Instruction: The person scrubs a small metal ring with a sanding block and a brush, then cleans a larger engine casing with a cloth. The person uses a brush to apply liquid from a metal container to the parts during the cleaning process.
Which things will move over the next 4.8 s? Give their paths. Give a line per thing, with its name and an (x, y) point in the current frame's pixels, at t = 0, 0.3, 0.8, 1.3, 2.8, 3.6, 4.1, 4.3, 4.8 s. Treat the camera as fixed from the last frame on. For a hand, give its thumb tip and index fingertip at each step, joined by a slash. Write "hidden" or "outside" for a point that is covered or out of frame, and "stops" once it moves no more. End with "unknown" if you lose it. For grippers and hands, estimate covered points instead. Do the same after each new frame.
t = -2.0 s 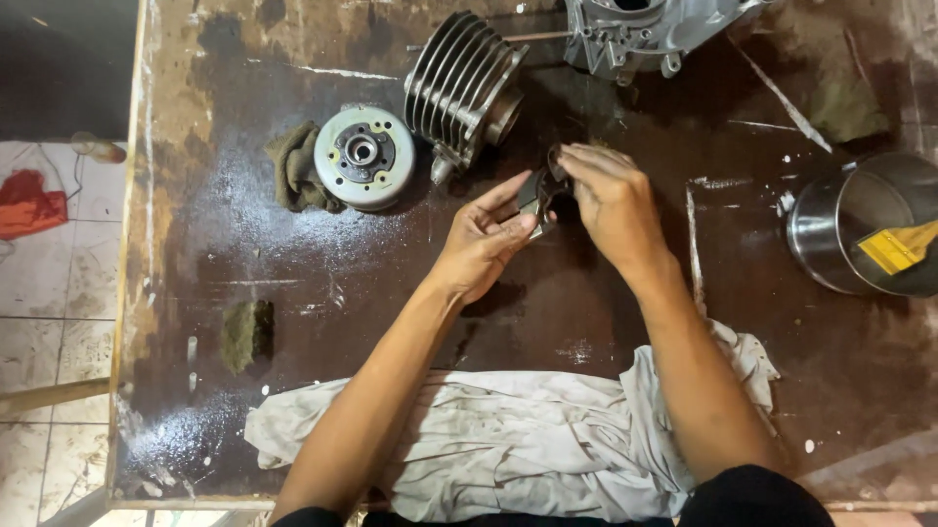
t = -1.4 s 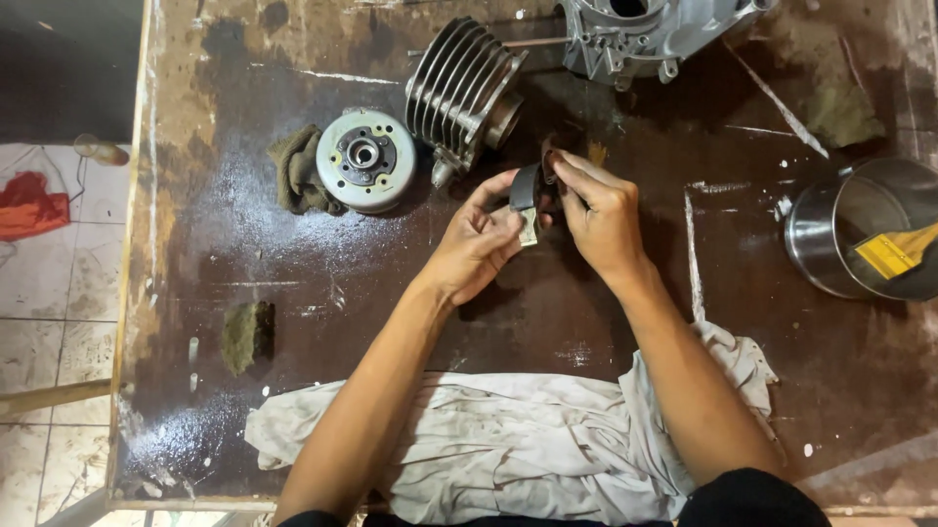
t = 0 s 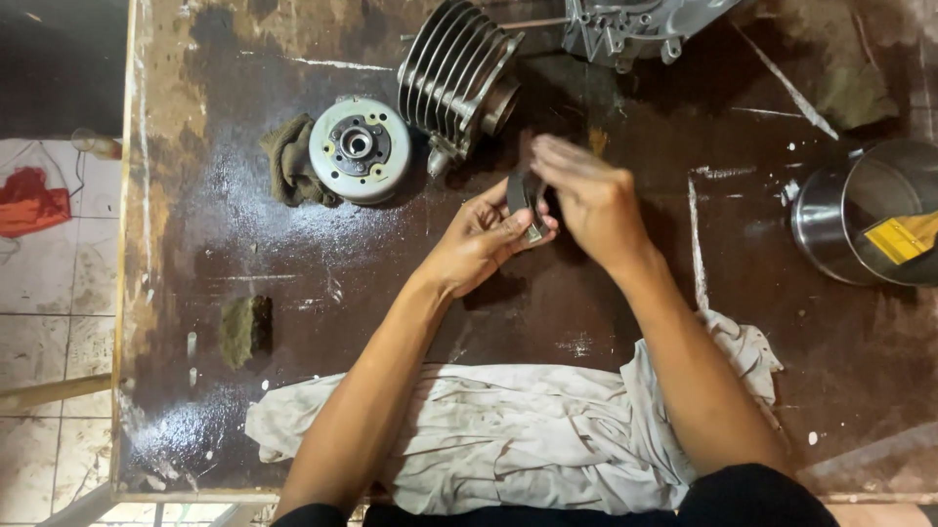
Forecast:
curved metal brake shoe: (523, 190) (524, 191) (529, 192) (526, 190) (524, 171) (525, 207) (524, 180) stops
folded reddish sanding pad: (529, 152) (527, 156) (545, 151) (546, 157) (557, 143) (526, 161) (553, 153) (543, 152) (540, 151)
left hand: (525, 215)/(539, 191) (528, 215)/(542, 184) (535, 223)/(546, 186) (531, 220)/(544, 182) (508, 193)/(530, 180) (516, 205)/(520, 188) stops
right hand: (560, 178)/(535, 162) (559, 179)/(535, 163) (569, 176)/(554, 149) (567, 180)/(551, 151) (566, 166)/(557, 146) (548, 181)/(522, 173) (574, 179)/(556, 147) (562, 183)/(547, 149) (568, 178)/(555, 145)

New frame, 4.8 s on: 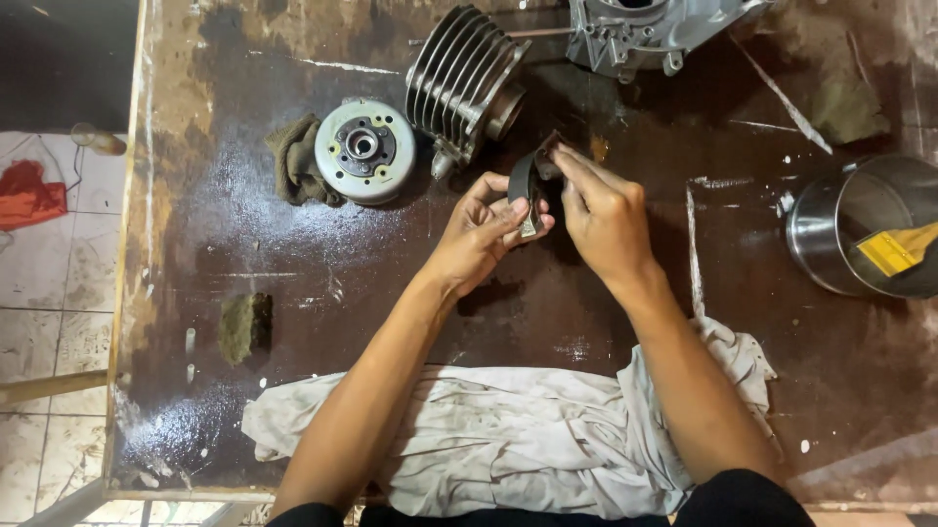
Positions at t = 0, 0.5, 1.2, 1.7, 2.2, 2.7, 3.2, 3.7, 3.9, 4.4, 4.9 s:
folded reddish sanding pad: (548, 155) (549, 152) (556, 150) (559, 152) (546, 150) (569, 143) (541, 169) (535, 152) (553, 149) (518, 178) (593, 158)
left hand: (521, 205)/(520, 191) (514, 198)/(516, 188) (517, 198)/(525, 190) (528, 209)/(524, 188) (528, 208)/(526, 180) (527, 208)/(530, 162) (521, 203)/(520, 155) stops
right hand: (575, 182)/(563, 150) (568, 174)/(550, 157) (583, 171)/(564, 149) (579, 179)/(568, 150) (572, 164)/(566, 144) (572, 169)/(576, 137) (560, 187)/(534, 147) (566, 179)/(552, 140) (570, 177)/(553, 136) (555, 173)/(522, 162) (623, 164)/(617, 140)

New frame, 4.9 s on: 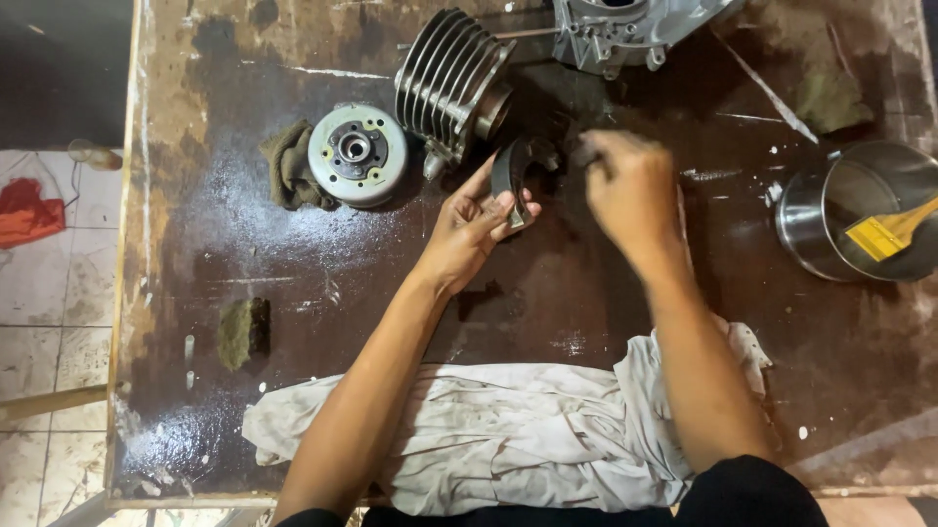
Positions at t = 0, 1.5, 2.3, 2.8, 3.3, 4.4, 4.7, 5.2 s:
curved metal brake shoe: (513, 171) (508, 197) (512, 180) (501, 176) (500, 198) (491, 188) (495, 189) (500, 184)
folded reddish sanding pad: (582, 151) (503, 170) (540, 151) (522, 153) (492, 181) (499, 167) (506, 172) (526, 161)
left hand: (509, 199)/(508, 153) (509, 205)/(509, 163) (509, 206)/(519, 173) (497, 198)/(510, 173) (492, 193)/(509, 171) (480, 190)/(500, 177) (482, 191)/(501, 182) (488, 194)/(509, 184)
right hand: (611, 155)/(605, 132) (541, 193)/(497, 165) (562, 177)/(534, 132) (551, 181)/(516, 149) (544, 174)/(498, 164) (533, 176)/(499, 157) (542, 173)/(505, 159) (551, 186)/(509, 173)

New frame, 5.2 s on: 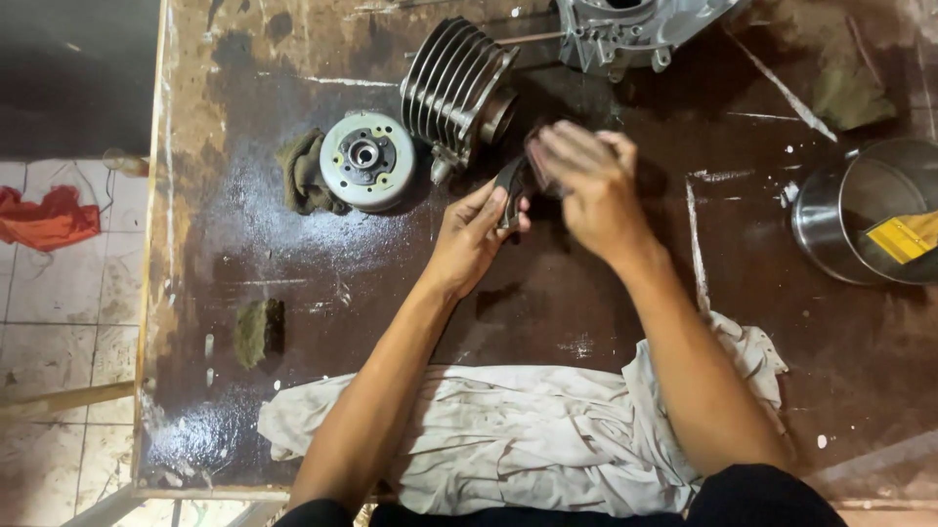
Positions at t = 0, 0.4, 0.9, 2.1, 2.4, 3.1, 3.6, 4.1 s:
curved metal brake shoe: (513, 184) (531, 174) (512, 170) (509, 197) stops
folded reddish sanding pad: (539, 161) (621, 142) (523, 200) (542, 186) (529, 185) (485, 212) (549, 181) (540, 186)
left hand: (501, 194)/(522, 184) (535, 214)/(537, 175) (503, 189)/(496, 169) (470, 176)/(488, 178) stops
right hand: (565, 186)/(522, 173) (623, 153)/(599, 126) (537, 208)/(519, 183) (548, 209)/(525, 177) (528, 227)/(519, 179) (505, 235)/(509, 189) (527, 219)/(528, 186) (538, 210)/(532, 179)

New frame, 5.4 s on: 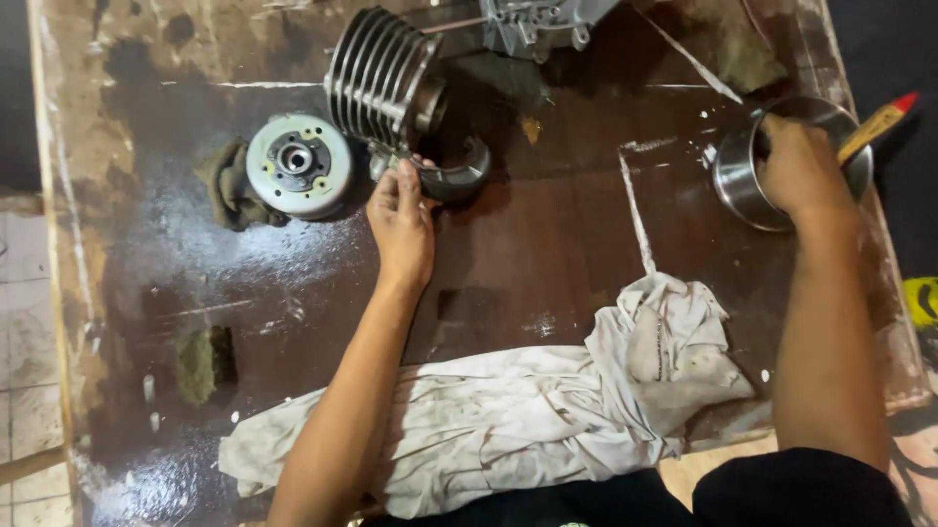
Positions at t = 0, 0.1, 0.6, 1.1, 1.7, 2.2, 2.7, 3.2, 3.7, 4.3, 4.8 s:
curved metal brake shoe: (457, 176) (456, 170) (457, 170) (450, 177) (437, 173) (454, 176) (447, 166) (456, 173) (447, 176) (449, 168) (457, 176)
folded reddish sanding pad: (764, 143) (762, 136) (538, 111) (450, 184) (447, 173) (475, 151) (440, 178) (488, 150) (460, 169) (437, 186) (483, 165)
right hand: (768, 154)/(769, 131) (769, 148)/(770, 128) (554, 129)/(557, 120) (465, 211)/(451, 180) (468, 187)/(457, 158) (471, 177)/(459, 154) (452, 205)/(445, 170) (489, 171)/(483, 146) (473, 193)/(463, 159) (447, 206)/(448, 171) (485, 192)/(485, 162)

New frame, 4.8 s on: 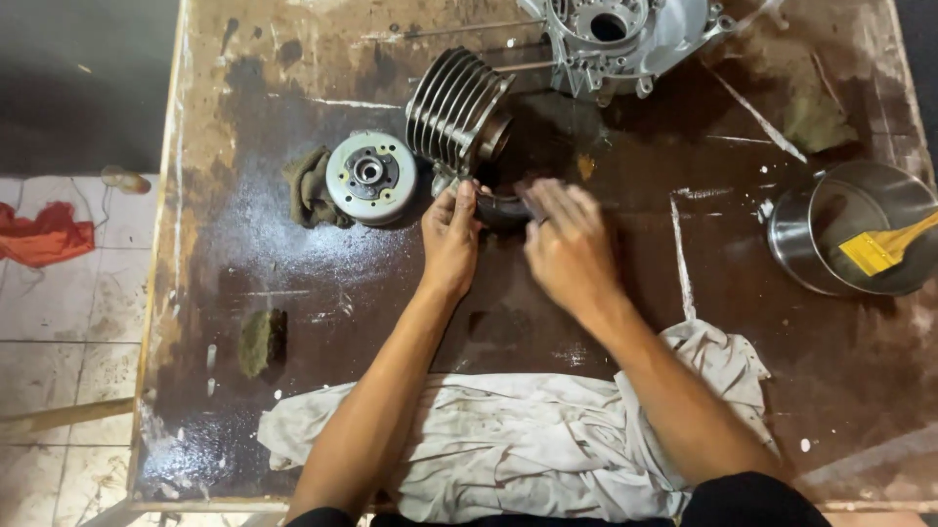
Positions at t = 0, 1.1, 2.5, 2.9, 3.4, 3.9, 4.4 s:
curved metal brake shoe: (506, 211) (503, 209) (520, 224) (518, 225) (510, 225) stops
folded reddish sanding pad: (532, 203) (525, 200) hidden hidden (840, 237) (705, 230) (539, 222)
left hand: (463, 186)/(479, 193) (470, 188)/(493, 185) (484, 198)/(496, 187) (480, 198)/(490, 189) (472, 196)/(482, 189) (462, 191)/(488, 209) (490, 189)/(484, 212)
right hand: (530, 229)/(534, 201) (522, 230)/(518, 199) (865, 208)/(871, 222) (840, 236)/(849, 220) (827, 245)/(835, 228) unknown

